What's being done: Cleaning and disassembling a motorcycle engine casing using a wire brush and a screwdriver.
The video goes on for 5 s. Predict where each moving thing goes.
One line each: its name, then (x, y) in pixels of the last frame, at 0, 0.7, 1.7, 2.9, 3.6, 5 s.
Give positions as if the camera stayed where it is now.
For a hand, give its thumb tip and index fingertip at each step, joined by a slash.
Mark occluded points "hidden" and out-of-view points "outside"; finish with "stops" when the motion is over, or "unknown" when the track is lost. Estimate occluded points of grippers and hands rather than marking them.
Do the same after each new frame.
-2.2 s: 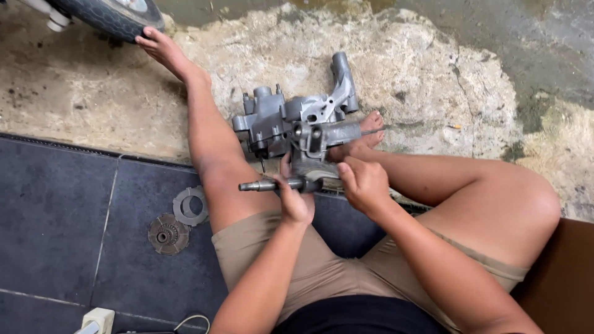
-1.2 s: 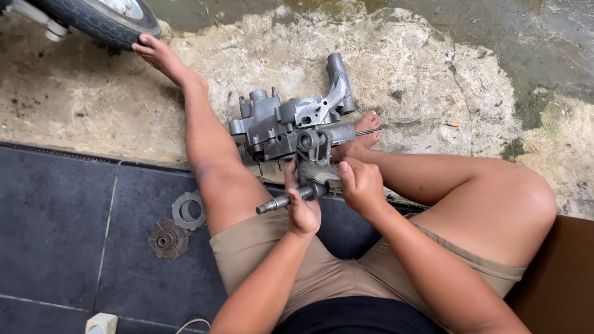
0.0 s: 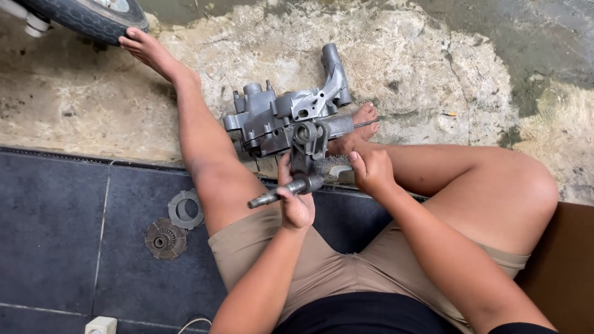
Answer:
wire brush with red handle: (340, 164) (325, 178) (341, 175) (334, 169) (316, 178) (333, 182)
left hand: (275, 194)/(295, 147) (273, 193)/(294, 150) (267, 192)/(292, 147) (272, 199)/(286, 149) (270, 190)/(289, 154) (288, 176)/(292, 158)
right hand: (352, 152)/(360, 165) (337, 166)/(349, 176) (349, 162)/(358, 173) (342, 161)/(350, 179) (330, 163)/(342, 176) (343, 164)/(354, 175)

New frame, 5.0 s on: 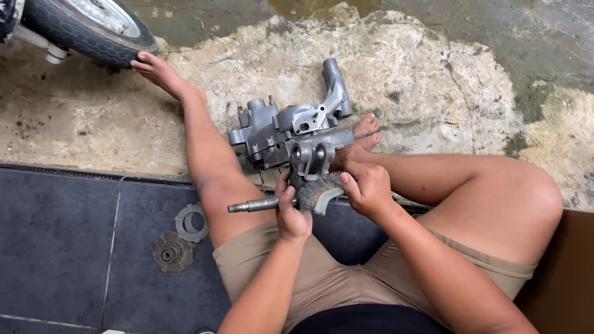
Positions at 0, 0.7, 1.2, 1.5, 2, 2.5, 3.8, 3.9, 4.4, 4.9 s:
grey metal link arm with axle shaft: (303, 184) (304, 183) (310, 186) (310, 186) (310, 186) (319, 190) (315, 182) stops
wire brush with red handle: (332, 191) (330, 188) (332, 185) (340, 175) (342, 166) (352, 151) (344, 155) (345, 149) (343, 161) (339, 161)
left hand: (289, 186)/(292, 169) (295, 191)/(293, 169) (300, 194)/(299, 172) (303, 191)/(299, 169) (300, 190)/(297, 170) (307, 192)/(309, 171) (312, 182)/(300, 169) (311, 182)/(301, 168) (313, 182)/(303, 167) (319, 185)/(305, 170)
right hand: (341, 173)/(354, 184) (334, 170)/(343, 175) (336, 165)/(345, 170) (351, 160)/(356, 171) (358, 152)/(361, 170) (366, 142)/(355, 172) (344, 170)/(350, 131) (346, 161)/(350, 122) (349, 181)/(349, 140) (349, 185)/(347, 145)

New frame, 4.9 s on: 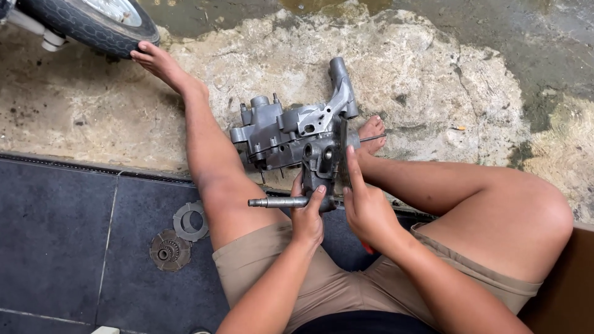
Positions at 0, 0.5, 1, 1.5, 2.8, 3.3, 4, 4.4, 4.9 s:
wire brush with red handle: (343, 163) (347, 161) (347, 159) (348, 165) (352, 157) (333, 176) (363, 178) (349, 184) (354, 191)
left hand: (320, 186)/(305, 170) (321, 184)/(308, 169) (320, 183)/(308, 170) (321, 182)/(309, 168) (316, 185)/(305, 169) (310, 185)/(303, 168) (304, 183)/(309, 164) (301, 184)/(302, 168) (307, 185)/(310, 168)
right hand: (351, 188)/(351, 147) (349, 186)/(353, 143) (346, 184)/(352, 140) (343, 190)/(355, 146) (355, 180)/(346, 158) (347, 179)/(349, 132) (373, 161)/(364, 132) (357, 168)/(355, 137) (360, 174)/(351, 141)

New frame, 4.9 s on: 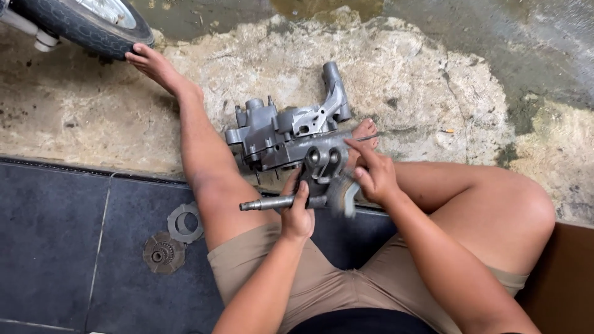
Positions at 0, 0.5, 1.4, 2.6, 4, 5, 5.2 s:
wire brush with red handle: (348, 189) (349, 192) (338, 184) (344, 190) (345, 172) (345, 182) (353, 177)
right hand: (355, 172)/(345, 140) (351, 175)/(345, 135) (345, 169)/(345, 130) (347, 174)/(346, 126) (356, 158)/(349, 129) (354, 168)/(351, 129) (360, 159)/(359, 128)

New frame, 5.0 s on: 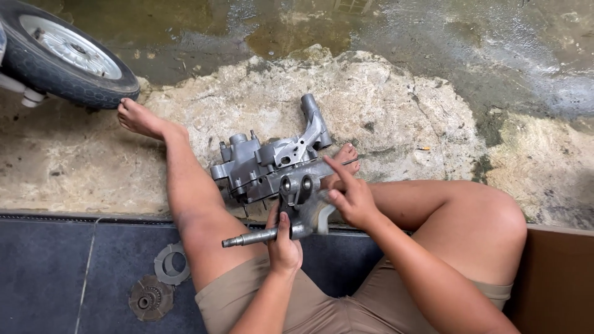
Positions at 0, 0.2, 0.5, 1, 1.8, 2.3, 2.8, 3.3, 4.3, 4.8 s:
grey metal link arm with axle shaft: (291, 212) (295, 210) (291, 212) (295, 211) (296, 210) (297, 209) (298, 209) (292, 210) (313, 211) (339, 214)
wire brush with red handle: (324, 210) (331, 204) (322, 212) (320, 213) (326, 198) (334, 205) (326, 217) (335, 187) (358, 158) (372, 158)
left hand: (281, 211)/(283, 195) (287, 215)/(288, 195) (284, 213)/(282, 195) (283, 209)/(284, 196) (285, 212)/(290, 196) (285, 209)/(287, 194) (288, 210)/(291, 194) (286, 209)/(284, 194) (321, 242)/(295, 182) (340, 257)/(334, 192)
right hand: (330, 196)/(326, 158) (335, 186)/(333, 157) (329, 198)/(326, 160) (328, 197)/(324, 160) (337, 184)/(341, 154) (340, 189)/(332, 160) (330, 202)/(327, 160) (342, 174)/(337, 153) (345, 193)/(353, 148) (385, 182)/(372, 142)

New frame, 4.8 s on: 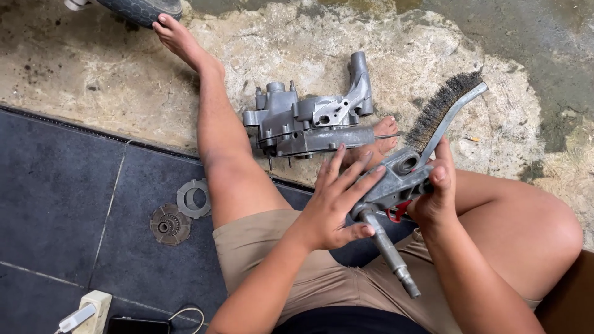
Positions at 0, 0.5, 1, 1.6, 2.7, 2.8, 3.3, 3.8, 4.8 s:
grey metal link arm with axle shaft: (382, 193) (382, 181) (372, 185) (329, 189) (333, 196) (334, 200) (334, 207) (329, 189) (318, 183)
wire brush with red handle: (434, 139) (451, 137) (439, 140) (386, 158) (364, 199) (353, 221) (365, 201) (361, 172) (368, 152)
left hand: (378, 238)/(383, 168) (258, 177)/(334, 151) (343, 193)/(353, 176) (305, 172)/(337, 165) (314, 185)/(332, 171) (319, 185)/(341, 165) (318, 204)/(345, 180) (302, 170)/(326, 158) (288, 160)/(314, 148)
right hand: (448, 169)/(436, 120) (453, 165)/(449, 120) (419, 175)/(436, 127) (392, 169)/(380, 148) (375, 205)/(383, 136) (362, 236)/(355, 156) (376, 203)/(366, 139) (372, 167)/(364, 179) (383, 167)/(371, 191)

